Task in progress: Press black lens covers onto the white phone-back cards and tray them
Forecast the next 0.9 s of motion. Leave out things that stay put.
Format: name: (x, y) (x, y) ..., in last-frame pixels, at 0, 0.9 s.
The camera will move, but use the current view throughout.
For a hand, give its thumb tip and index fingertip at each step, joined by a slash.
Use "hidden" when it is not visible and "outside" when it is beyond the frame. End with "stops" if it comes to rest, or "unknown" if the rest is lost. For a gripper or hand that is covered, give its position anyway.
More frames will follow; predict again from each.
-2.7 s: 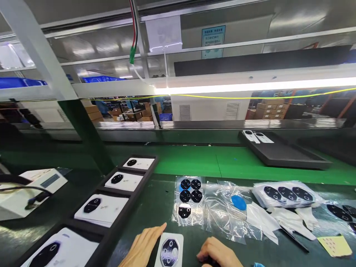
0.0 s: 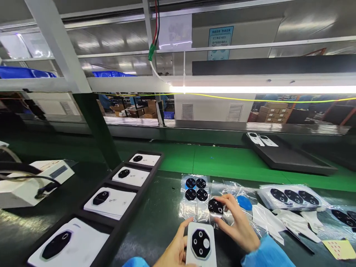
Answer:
white phone-back card: (201, 245) (210, 218)
round black lens cover: (216, 208) (228, 208)
left hand: (198, 265)/(193, 216) (209, 236)/(204, 206)
right hand: (216, 215)/(211, 200) (229, 212)/(227, 202)

